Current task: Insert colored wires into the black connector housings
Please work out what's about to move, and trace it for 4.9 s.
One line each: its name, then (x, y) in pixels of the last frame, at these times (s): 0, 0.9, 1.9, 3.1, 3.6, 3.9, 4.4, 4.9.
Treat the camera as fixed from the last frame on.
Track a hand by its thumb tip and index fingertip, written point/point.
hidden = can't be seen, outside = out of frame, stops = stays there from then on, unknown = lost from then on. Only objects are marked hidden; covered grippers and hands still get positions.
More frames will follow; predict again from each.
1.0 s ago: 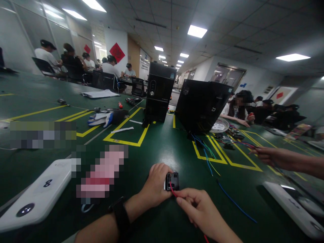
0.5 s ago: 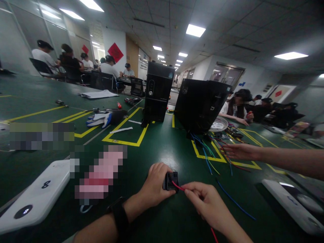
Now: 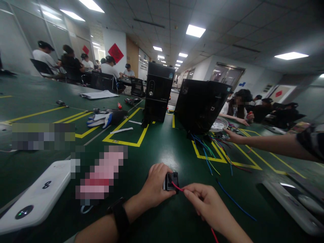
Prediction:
red wire: (200, 209) (217, 206) (243, 216) (256, 220) (256, 220) hidden hidden hidden
black connector housing: (172, 182) (172, 182) (170, 183) (173, 188) (176, 191) (203, 188) (233, 203) (255, 206)
left hand: (174, 190)/(173, 176) (174, 191)/(173, 176) (173, 191)/(171, 176) (180, 207)/(174, 173) (181, 201)/(174, 171) (179, 189)/(174, 171) (177, 186)/(174, 171) (178, 186)/(174, 171)
right hand: (183, 191)/(181, 197) (203, 178)/(198, 173) (229, 199)/(225, 196) (184, 199)/(175, 178) (179, 202)/(175, 181) (208, 194)/(202, 175) (248, 213)/(227, 188) (275, 217)/(246, 195)

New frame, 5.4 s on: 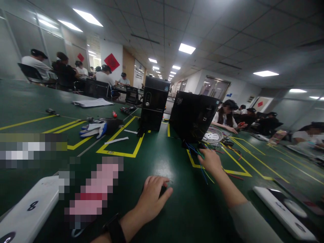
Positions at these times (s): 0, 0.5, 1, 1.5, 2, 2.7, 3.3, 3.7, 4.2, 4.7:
black connector housing: hidden hidden (177, 157) (168, 188) (168, 192) stops
long blue wire: hidden hidden (201, 162) (204, 218) (195, 222) (197, 222) (200, 222) (197, 227) (205, 223) (201, 225)
blue wire: hidden hidden (190, 157) (188, 206) (188, 225) (187, 227) stops
short blue wire: hidden hidden (186, 160) (181, 212) (177, 224) (180, 226) (179, 226) (179, 227) (178, 225) (177, 225)
left hand: (171, 190)/(170, 183) (170, 189)/(171, 185) (167, 188)/(167, 176) (168, 197)/(168, 179) (167, 199)/(172, 185) stops
right hand: (199, 156)/(200, 151) (194, 150)/(197, 150) (196, 159)/(193, 157) (194, 215)/(189, 207) (185, 207)/(183, 213) (178, 219)/(177, 197) (183, 199)/(183, 206) (178, 204)/(180, 213) (185, 195)/(184, 203) (181, 202)/(180, 208)

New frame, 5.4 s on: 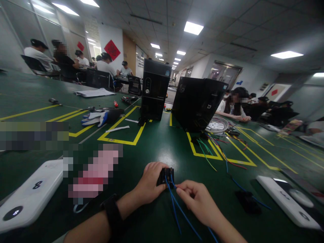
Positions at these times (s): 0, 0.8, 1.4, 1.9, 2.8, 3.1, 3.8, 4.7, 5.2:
long blue wire: (197, 209) (198, 209) (204, 208) (200, 210) (219, 206) (229, 207) (239, 215) (246, 208) (245, 204)
blue wire: (182, 211) (182, 211) (182, 209) (182, 209) (179, 214) (179, 216) (180, 218) (183, 214) (180, 201)
short blue wire: (174, 209) (174, 207) (175, 207) (175, 207) (171, 213) (170, 214) (171, 214) (175, 213) (177, 211)
left hand: (168, 183)/(170, 171) (168, 183)/(170, 171) (168, 184)/(170, 171) (168, 184)/(170, 171) (166, 187)/(170, 173) stops
right hand: (178, 189)/(176, 193) (178, 185)/(175, 188) (182, 183)/(180, 188) (179, 185)/(177, 188) (201, 174)/(196, 170) (207, 175)/(203, 176) (218, 189)/(213, 185) (220, 183)/(217, 178) (170, 193)/(168, 184)

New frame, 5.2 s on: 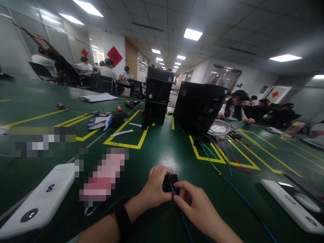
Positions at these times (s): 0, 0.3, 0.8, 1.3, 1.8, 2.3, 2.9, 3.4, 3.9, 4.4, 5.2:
blue wire: (186, 205) (188, 205) (187, 204) (188, 202) (189, 206) (190, 198) (189, 204) (192, 196) (191, 205) (191, 199) (186, 207)
short blue wire: (183, 215) (186, 213) (183, 215) (182, 211) (179, 215) (181, 214) (181, 214) (181, 213) (181, 213) (182, 212) (175, 215)
right hand: (176, 197)/(174, 188) (179, 193)/(176, 192) (181, 203)/(176, 193) (185, 201)/(180, 197) (181, 203)/(181, 209) (188, 196)/(186, 200) (184, 202)/(185, 210) (187, 193)/(185, 199) (184, 202)/(185, 210) (189, 197)/(186, 202) (180, 205)/(184, 216)

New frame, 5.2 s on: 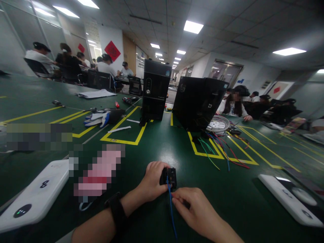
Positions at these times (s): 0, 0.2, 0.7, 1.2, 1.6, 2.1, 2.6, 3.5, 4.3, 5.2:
blue wire: (182, 202) (186, 197) (188, 192) (183, 200) (184, 200) (190, 190) (185, 197) (187, 194) (185, 195) (184, 203)
right hand: (177, 200)/(180, 210) (183, 196)/(182, 202) (186, 189)/(185, 196) (177, 197)/(180, 207) (178, 199)/(178, 207) (186, 187)/(184, 191) (181, 195)/(178, 202) (181, 192)/(175, 193) (180, 193)/(178, 201) (179, 199)/(183, 213)

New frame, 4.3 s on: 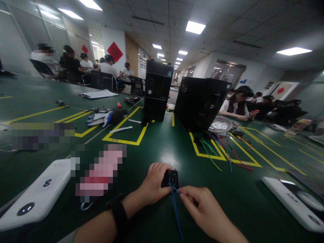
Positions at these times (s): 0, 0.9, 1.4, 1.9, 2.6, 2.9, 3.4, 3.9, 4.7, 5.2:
blue wire: (187, 197) (185, 205) (186, 202) (188, 199) (187, 198) (186, 200) (190, 193) (189, 194) (185, 202) (186, 198)
right hand: (182, 194)/(179, 203) (180, 200)/(184, 216) (180, 197)/(182, 211) (184, 198)/(184, 209) (180, 197)/(177, 205) (178, 199)/(177, 211) (186, 192)/(179, 192) (185, 192)/(180, 193) (177, 201)/(176, 212) (178, 196)/(173, 198)

